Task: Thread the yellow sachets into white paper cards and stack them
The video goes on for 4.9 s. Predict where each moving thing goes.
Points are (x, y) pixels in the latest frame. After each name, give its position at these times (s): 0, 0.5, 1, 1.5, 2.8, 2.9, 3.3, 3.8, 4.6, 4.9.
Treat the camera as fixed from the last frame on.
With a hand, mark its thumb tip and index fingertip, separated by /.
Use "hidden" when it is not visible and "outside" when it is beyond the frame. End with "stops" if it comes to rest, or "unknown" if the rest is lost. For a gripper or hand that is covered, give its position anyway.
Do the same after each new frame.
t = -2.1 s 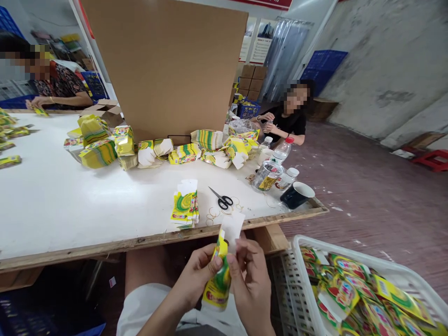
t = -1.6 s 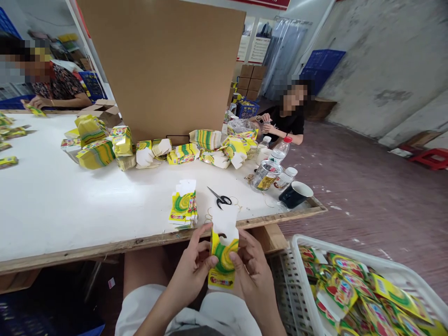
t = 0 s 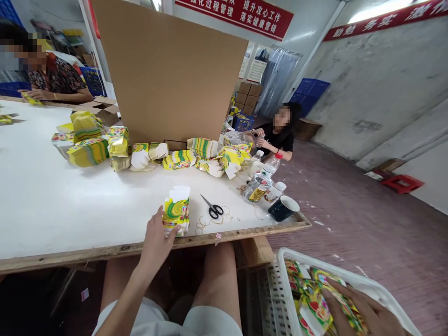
yellow paper carton: (176, 211) (172, 208) (217, 255) (210, 281) (215, 275) (214, 276) (218, 284) hidden hidden hidden
yellow paper carton: hidden hidden (177, 212) (177, 212) (177, 212) (177, 212) (177, 212) (176, 209) (205, 263) (203, 261)
left hand: (177, 223)/(166, 206) (164, 217)/(162, 217) (208, 261)/(209, 269) (213, 273)/(225, 261) (212, 270)/(217, 247) (213, 271)/(218, 247) (218, 274)/(220, 250) (180, 227)/(182, 218) (195, 254)/(209, 244) (202, 255)/(211, 249)

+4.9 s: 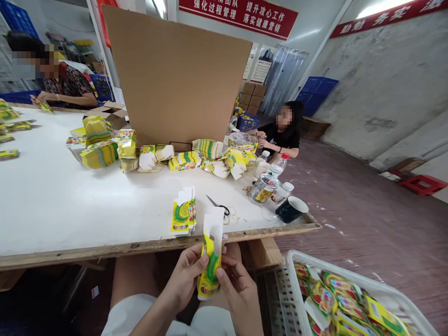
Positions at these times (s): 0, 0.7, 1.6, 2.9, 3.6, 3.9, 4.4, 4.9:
yellow paper carton: (211, 259) (224, 292) (222, 271) hidden hidden hidden hidden hidden
yellow paper carton: (183, 213) (183, 213) (183, 213) (187, 210) (218, 224) (206, 229) (208, 232) (212, 247)
left hand: (210, 254)/(219, 248) (222, 287)/(221, 261) (219, 267)/(220, 241) (189, 232)/(187, 219) (207, 263)/(224, 260) (196, 231)/(197, 228) (189, 216)/(184, 208) (211, 238)/(215, 236)
right hand: (219, 267)/(217, 259) (234, 264)/(227, 272) (232, 263)/(228, 247) (239, 264)/(235, 258) (224, 233)/(218, 235) (216, 231)/(210, 232) (219, 235)/(220, 234) (217, 251)/(217, 247)

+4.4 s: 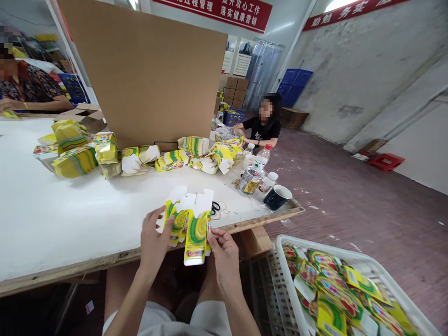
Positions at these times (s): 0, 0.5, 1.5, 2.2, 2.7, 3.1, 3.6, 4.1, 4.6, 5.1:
yellow paper carton: (197, 231) (200, 246) (225, 267) (230, 276) hidden hidden hidden hidden hidden hidden
yellow paper carton: (170, 215) (177, 219) (177, 219) (177, 219) (176, 221) (212, 237) (206, 261) (215, 253) (220, 281) (216, 269)
left hand: (177, 216)/(173, 209) (199, 237)/(205, 233) (221, 265)/(221, 239) (225, 268)/(226, 243) (163, 232)/(160, 221) (203, 259)/(206, 254) (202, 265)/(218, 251) (210, 252)/(200, 229) (217, 280)/(213, 242) (215, 266)/(216, 238)
right hand: (208, 232)/(210, 231) (206, 248)/(207, 244) (242, 248)/(236, 237) (240, 253)/(233, 243) (237, 247)/(236, 242) (220, 246)/(220, 246) (215, 259)/(213, 257) (219, 256)/(221, 249) (230, 258)/(225, 266) (222, 253)/(221, 237)

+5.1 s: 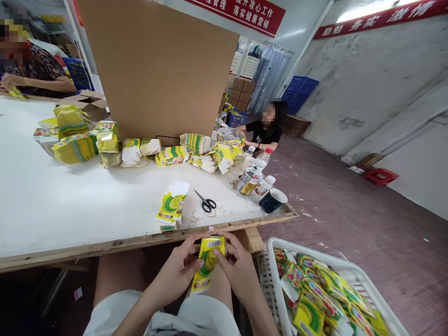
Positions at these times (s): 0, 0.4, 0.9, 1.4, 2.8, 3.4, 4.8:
yellow paper carton: (172, 203) (172, 203) (168, 205) (200, 247) (229, 288) (224, 276) (301, 247)
left hand: (207, 259)/(211, 234) (211, 263)/(214, 236) (162, 214)/(163, 211) (192, 248)/(206, 236) (220, 281)/(221, 248) (222, 272)/(223, 244) (226, 277)/(225, 256)
right hand: (215, 249)/(215, 233) (225, 250)/(223, 239) (248, 248)/(248, 244) (208, 256)/(209, 250) (236, 263)/(229, 271) (226, 260)/(226, 245) (297, 254)/(306, 250)

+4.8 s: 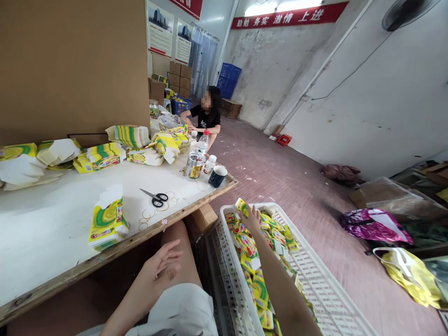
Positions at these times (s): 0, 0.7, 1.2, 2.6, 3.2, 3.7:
yellow paper carton: (106, 217) (106, 217) (110, 215) (135, 259) (149, 248) (155, 268)
left hand: (178, 262)/(179, 243) (164, 252)/(168, 240) (116, 235)/(118, 224) (120, 265)/(139, 244) (141, 250)/(135, 228) (151, 270)/(149, 236)
right hand: (241, 213)/(246, 207) (230, 215)/(233, 208) (185, 229)/(180, 229) (145, 250)/(148, 246) (155, 248)/(159, 245) (166, 240)/(165, 249)

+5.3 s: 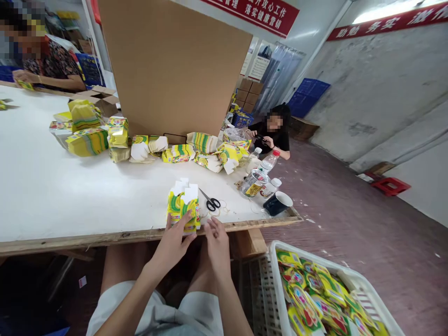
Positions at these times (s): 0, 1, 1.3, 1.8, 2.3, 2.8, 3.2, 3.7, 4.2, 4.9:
yellow paper carton: (188, 206) (200, 235) (205, 252) (207, 260) (208, 257) hidden hidden hidden hidden hidden
yellow paper carton: hidden (178, 201) (178, 201) (178, 201) (178, 201) (178, 201) (185, 204) (197, 233) (203, 235) (209, 256)
left hand: (194, 234)/(196, 213) (199, 233)/(194, 216) (205, 247)/(205, 228) (208, 253)/(212, 233) (208, 253)/(214, 231) (199, 232)/(199, 211) (192, 231)/(192, 210) (192, 229)/(202, 222) (201, 235)/(195, 212) (208, 252)/(211, 229)

